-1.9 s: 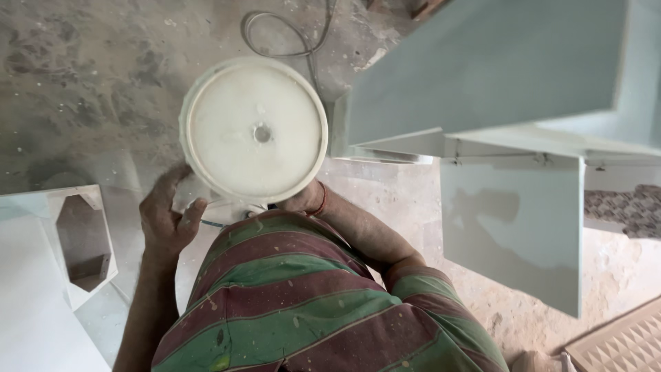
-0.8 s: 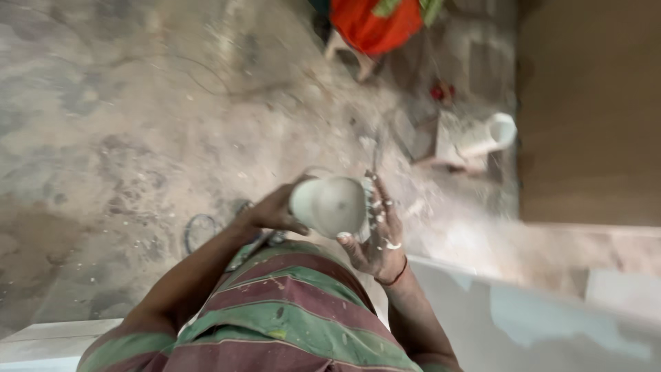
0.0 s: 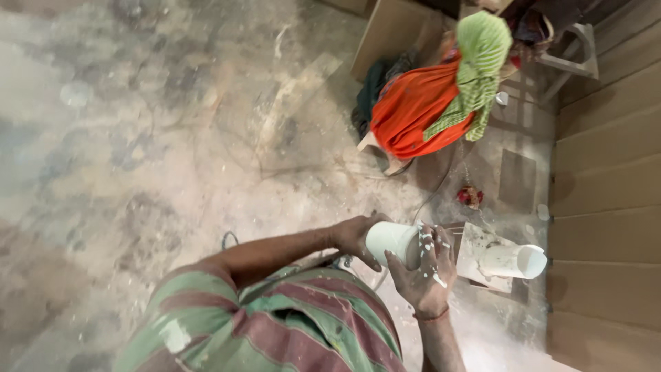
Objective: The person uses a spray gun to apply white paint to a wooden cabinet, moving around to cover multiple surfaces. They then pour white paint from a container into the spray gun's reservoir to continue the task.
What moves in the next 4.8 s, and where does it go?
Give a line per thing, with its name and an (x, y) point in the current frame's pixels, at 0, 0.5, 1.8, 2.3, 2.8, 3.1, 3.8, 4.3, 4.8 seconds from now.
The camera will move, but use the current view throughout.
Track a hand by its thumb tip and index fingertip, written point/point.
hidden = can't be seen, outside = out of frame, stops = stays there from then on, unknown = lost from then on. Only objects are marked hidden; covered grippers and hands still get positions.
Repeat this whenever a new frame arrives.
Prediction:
spray gun with white paint cup: (384, 243) (433, 225) (553, 222) (549, 223) (558, 224) (570, 214) (554, 220) (533, 224) (518, 215)
round white cup lid: (413, 248) (480, 230) (619, 239) (579, 235) (586, 229) (599, 224) (569, 221) (544, 222) (532, 211)
small white paint bucket: (514, 261) (514, 261) (514, 261) (514, 261) (514, 261) (514, 261) (514, 261) (515, 271) (519, 278)
left hand: (373, 269)/(391, 228) (422, 246)/(447, 215) (534, 223)/(568, 212) (528, 219)/(564, 208) (546, 219)/(566, 219) (571, 228)/(579, 221) (565, 224)/(558, 213) (541, 221)/(532, 211) (520, 217)/(520, 200)
right hand: (388, 254)/(424, 227) (455, 226)/(496, 213) (609, 236)/(636, 237) (609, 242)/(594, 246) (586, 224)/(583, 220) (622, 234)/(615, 226) (548, 260)/(560, 263) (543, 251)/(541, 256) (551, 274)/(547, 272)

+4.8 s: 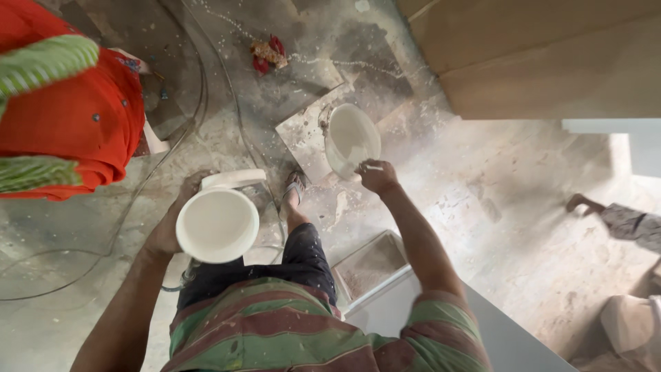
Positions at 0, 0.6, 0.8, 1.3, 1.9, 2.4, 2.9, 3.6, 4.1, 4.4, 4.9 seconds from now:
spray gun with white paint cup: (217, 225) (244, 187) (262, 181) (303, 186) (318, 191) (322, 186) (329, 178) (323, 174) (321, 176) (323, 175) (327, 173)
round white cup lid: (234, 179) (246, 158) (250, 150) (292, 156) (313, 158) (315, 153) (320, 147) (314, 144) (312, 143) (314, 144) (319, 143)
small white paint bucket: (351, 142) (411, 192) (427, 232) (435, 258) (429, 238) (429, 227) (427, 220) (412, 208) stops
left hand: (210, 248)/(212, 173) (236, 230)/(239, 148) (261, 225)/(251, 143) (292, 226)/(294, 142) (311, 229)/(309, 147) (316, 223)/(314, 143) (313, 215)/(314, 139) (318, 214)/(314, 128) (318, 215)/(313, 125) (319, 216)/(315, 129) (319, 213)/(317, 131)
right hand: (348, 166)/(346, 162) (459, 277)/(474, 275) (486, 351)/(508, 350) outside (472, 364)/(505, 363) (467, 344)/(485, 338) (467, 324)/(483, 325) (440, 308)/(460, 304) (426, 310)/(455, 306) stops

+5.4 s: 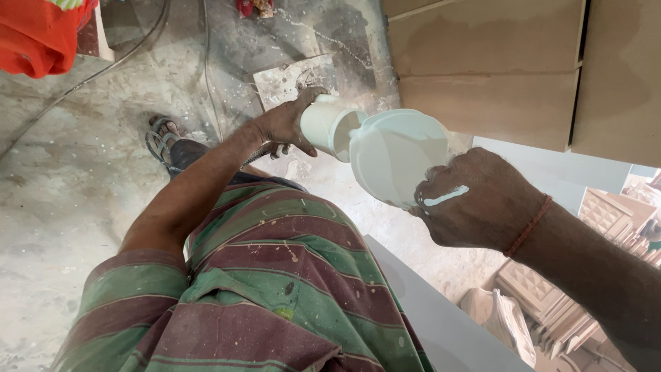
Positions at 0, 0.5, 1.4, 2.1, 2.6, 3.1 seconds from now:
spray gun with white paint cup: (328, 126) (328, 126) (326, 132) (306, 118) (237, 138) (213, 156)
round white cup lid: (328, 98) (329, 98) (330, 104) (312, 88) (250, 100) (229, 115)
small white paint bucket: (401, 157) (400, 155) (395, 159) (394, 166) (335, 104) (315, 95)
left hand: (306, 154)/(317, 95) (315, 156)/(328, 87) (309, 158)/(324, 96) (293, 153)/(311, 79) (224, 151)/(228, 83) (202, 174)/(208, 102)
right hand: (415, 206)/(438, 203) (415, 202)/(435, 200) (413, 206)/(426, 202) (411, 216)/(425, 219) (328, 108)/(329, 118) (297, 87)/(298, 97)

